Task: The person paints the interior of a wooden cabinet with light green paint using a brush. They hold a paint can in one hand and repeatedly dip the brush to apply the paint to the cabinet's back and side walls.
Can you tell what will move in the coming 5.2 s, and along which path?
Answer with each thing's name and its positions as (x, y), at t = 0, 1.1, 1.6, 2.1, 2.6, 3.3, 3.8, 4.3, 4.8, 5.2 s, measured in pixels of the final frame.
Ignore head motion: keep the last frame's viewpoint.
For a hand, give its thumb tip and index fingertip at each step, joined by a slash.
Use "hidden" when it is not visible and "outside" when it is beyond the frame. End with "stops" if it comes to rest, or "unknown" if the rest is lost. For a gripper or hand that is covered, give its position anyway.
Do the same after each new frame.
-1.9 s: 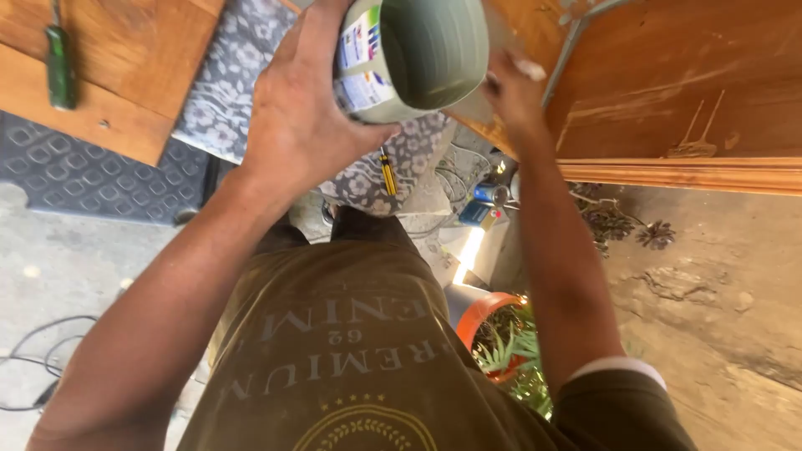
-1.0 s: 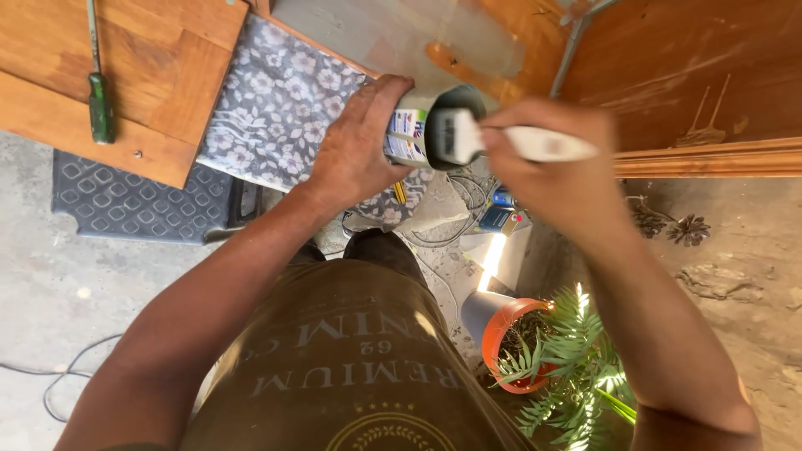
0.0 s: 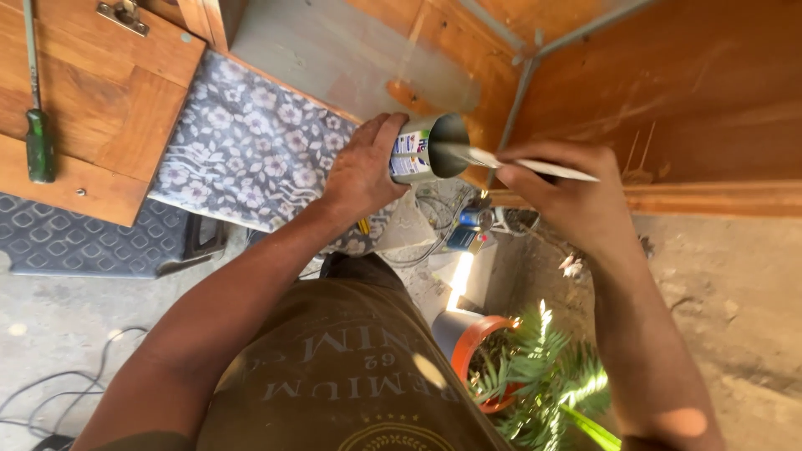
cut plastic paint container with label: (429, 149) (290, 146) (296, 133) (277, 153) (274, 142) (245, 179) (307, 157) (301, 149) (302, 159) (288, 160)
white-handled paintbrush: (508, 162) outside (521, 40) outside (528, 73) outside (538, 74) (517, 137) (475, 156) (464, 128)
left hand: (404, 183)/(408, 113) (319, 180)/(247, 145) (318, 175)/(244, 125) (306, 188)/(222, 155) (298, 188)/(220, 136) (274, 216)/(184, 177) (320, 197)/(252, 143) (319, 193)/(241, 131) (323, 202)/(247, 136) (304, 206)/(222, 134)
right hand: (497, 169)/(496, 157) outside (523, 21)/(525, 30) outside (541, 48)/(553, 58) outside (544, 40)/(553, 49) (524, 143)/(514, 133) (472, 144)/(483, 155) (458, 118)/(469, 123)

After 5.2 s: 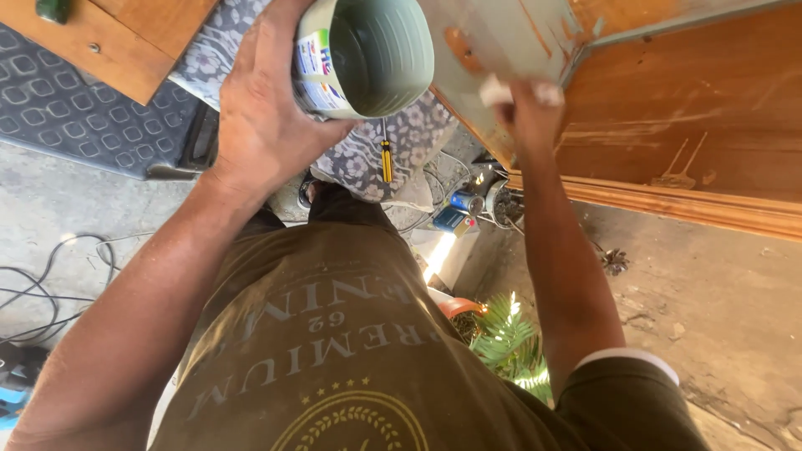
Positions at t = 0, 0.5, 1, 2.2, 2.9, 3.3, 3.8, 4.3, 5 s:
cut plastic paint container with label: (363, 56) (325, 45) (334, 43) (380, 63) (385, 44) (395, 51) (386, 60) (395, 49) (404, 36)
white-handled paintbrush: (511, 93) (429, 18) (538, 150) (536, 41) (518, 69) (539, 90) outside (583, 11) (591, 44)
left hand: (360, 117)/outside (331, 113)/outside (338, 118)/outside (375, 128)/(332, 12) (376, 116)/outside (386, 120)/outside (380, 119)/(336, 13) (392, 112)/(347, 1) (396, 104)/outside
right hand: (508, 81)/(517, 89) outside/(427, 30) (551, 146)/(547, 141) (543, 28)/(538, 35) (527, 66)/(521, 65) (546, 78)/(540, 94) outside outside/(597, 8) (604, 16)/(599, 46)

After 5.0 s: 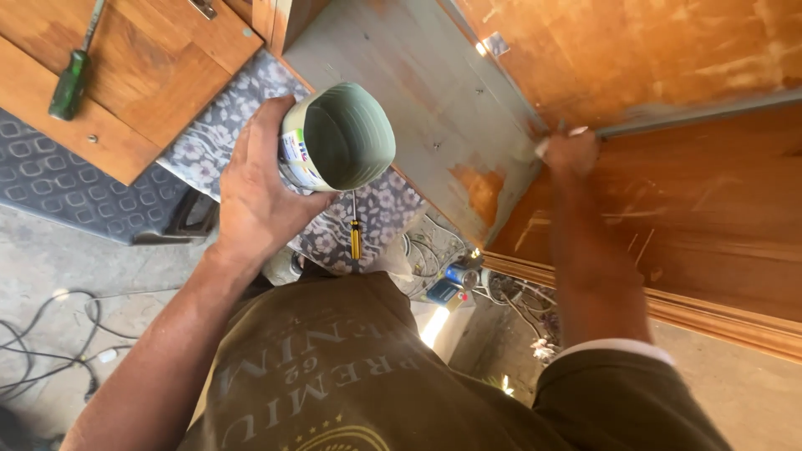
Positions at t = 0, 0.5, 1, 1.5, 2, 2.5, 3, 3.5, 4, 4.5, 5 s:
cut plastic paint container with label: (337, 139) (315, 148) (320, 140) (280, 154) (307, 158) (301, 161) (301, 157) (273, 160) (258, 156) (262, 151) (271, 155)
white-handled paintbrush: (549, 144) outside (537, 129) outside (387, 15) outside outside (379, 13) (325, 42) (336, 44) outside
left hand: (332, 194)/(290, 102) (317, 200)/(259, 120) (319, 186)/(266, 109) (291, 199)/(219, 133) (310, 201)/(253, 131) (309, 206)/(243, 140) (312, 200)/(245, 134) (294, 203)/(212, 142) (280, 206)/(197, 135) (281, 207)/(203, 118) (285, 205)/(214, 117)
right hand: (558, 121)/(556, 146) outside (545, 119)/(546, 134) outside (388, 8)/(416, 13) outside outside (388, 16)/(387, 10) (333, 44)/(329, 43) (342, 41)/(355, 41) outside

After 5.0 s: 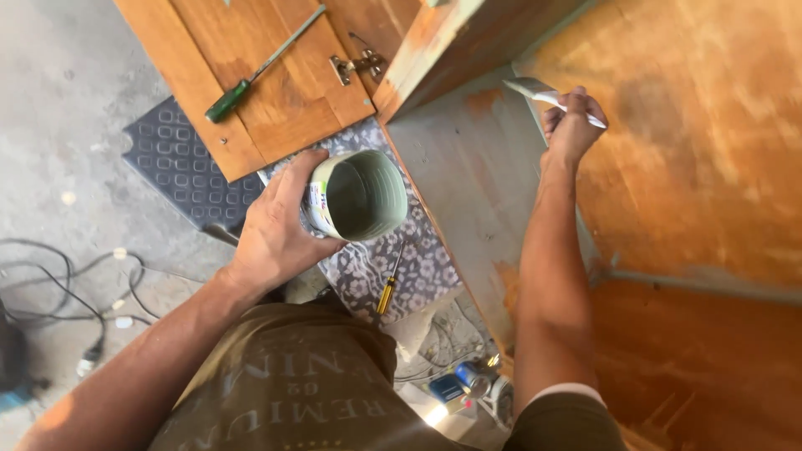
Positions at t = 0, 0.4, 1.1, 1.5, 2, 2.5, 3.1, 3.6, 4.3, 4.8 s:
cut plastic paint container with label: (355, 197) (372, 193) (379, 187) (388, 190) (414, 210) (415, 213) (405, 203) (410, 215) (418, 218) (395, 209)
white-handled paintbrush: (551, 99) (549, 120) (527, 100) (538, 94) (511, 99) (497, 102) (540, 133) (569, 105) (587, 226) (568, 170)
left hand: (348, 240)/(326, 155) (361, 234)/(337, 156) (372, 222)/(341, 150) (376, 230)/(348, 150) (401, 251)/(383, 173) (406, 252)/(381, 179) (402, 242)/(366, 175) (407, 252)/(370, 188) (399, 262)/(386, 181) (386, 254)/(363, 169)
right hand: (578, 87)/(562, 99) (565, 99)/(557, 107) (550, 81)/(539, 93) (551, 70)/(556, 81) (519, 93)/(521, 95) (514, 85)/(504, 96) (543, 116)/(544, 124) (576, 87)/(596, 87) (575, 189)/(573, 209) (571, 159)/(561, 163)

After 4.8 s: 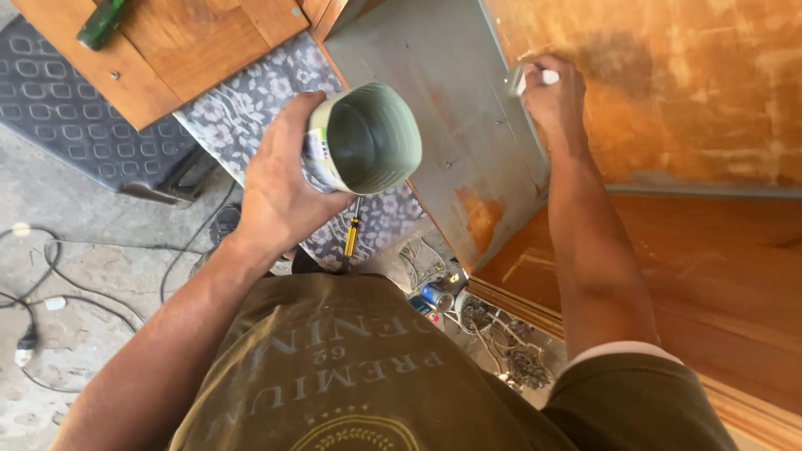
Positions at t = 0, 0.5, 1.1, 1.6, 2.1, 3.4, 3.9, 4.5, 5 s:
cut plastic paint container with label: (361, 140) (378, 142) (377, 152) (357, 150) (372, 147) (319, 199) (349, 218) (397, 218) (417, 206)
white-handled paintbrush: (529, 79) (520, 136) (553, 166) outside (545, 145) (428, 185) (476, 210) (489, 207) (529, 273)
left hand: (357, 192)/(318, 96) (366, 188)/(345, 97) (361, 191)/(345, 93) (355, 192)/(311, 110) (366, 193)/(328, 104) (307, 249)/(286, 145) (330, 266)/(330, 168) (371, 264)/(387, 170) (388, 229)/(415, 170)
right hand: (531, 66)/(521, 72) (514, 129)/(515, 128) (555, 161)/(550, 160) outside (547, 142)/(540, 145) (422, 186)/(418, 181) (471, 197)/(483, 185) (485, 214)/(483, 200) (534, 271)/(530, 263)

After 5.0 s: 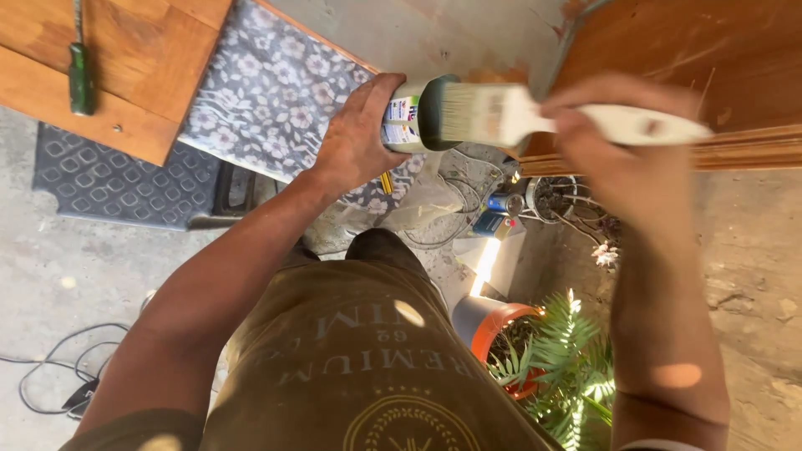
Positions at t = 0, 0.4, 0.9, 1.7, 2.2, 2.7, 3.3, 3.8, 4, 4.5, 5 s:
cut plastic paint container with label: (424, 115) (443, 119) (466, 105) (364, 120) (349, 110) (326, 113) (331, 111) (291, 120) (278, 121) (286, 116) (304, 114)
white-handled paintbrush: (551, 118) (493, 109) (587, 98) (518, 83) (554, 83) (537, 23) outside outside outside outside (470, 45)
left hand: (408, 152)/(404, 80) (424, 155)/(423, 82) (438, 143)/(440, 70) (369, 163)/(323, 91) (362, 159)/(309, 85) (342, 156)/(279, 89) (347, 158)/(284, 84) (313, 165)/(237, 102) (303, 162)/(227, 105) (311, 162)/(233, 96) (323, 167)/(256, 92)
right hand: (557, 112)/(549, 106) (481, 117)/(464, 110) (591, 97)/(575, 86) (508, 79)/(520, 76) (557, 77)/(550, 76) (525, 11)/(537, 30) outside outside outside outside (465, 37)/(463, 47)

